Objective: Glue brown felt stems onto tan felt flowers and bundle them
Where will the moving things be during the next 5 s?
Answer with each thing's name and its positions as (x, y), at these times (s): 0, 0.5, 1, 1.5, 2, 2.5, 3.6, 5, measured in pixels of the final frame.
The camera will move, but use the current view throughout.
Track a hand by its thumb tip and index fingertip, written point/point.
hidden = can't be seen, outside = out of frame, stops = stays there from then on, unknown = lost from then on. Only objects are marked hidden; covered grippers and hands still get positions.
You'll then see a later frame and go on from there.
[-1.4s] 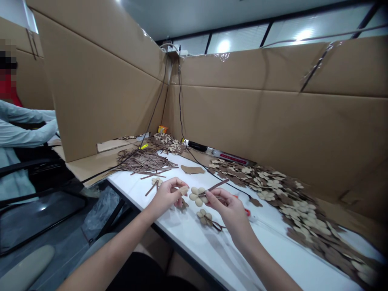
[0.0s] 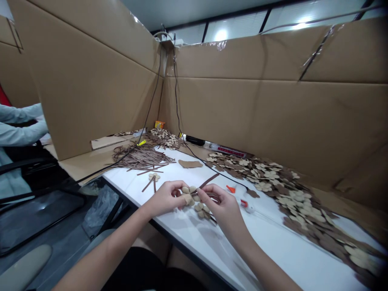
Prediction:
right hand: (198, 189)/(199, 195) (202, 189)/(209, 178) (202, 189)/(209, 178) (201, 191)/(207, 179) (202, 189)/(208, 178) (203, 188)/(209, 179) (203, 188)/(207, 180) (204, 187)/(207, 180)

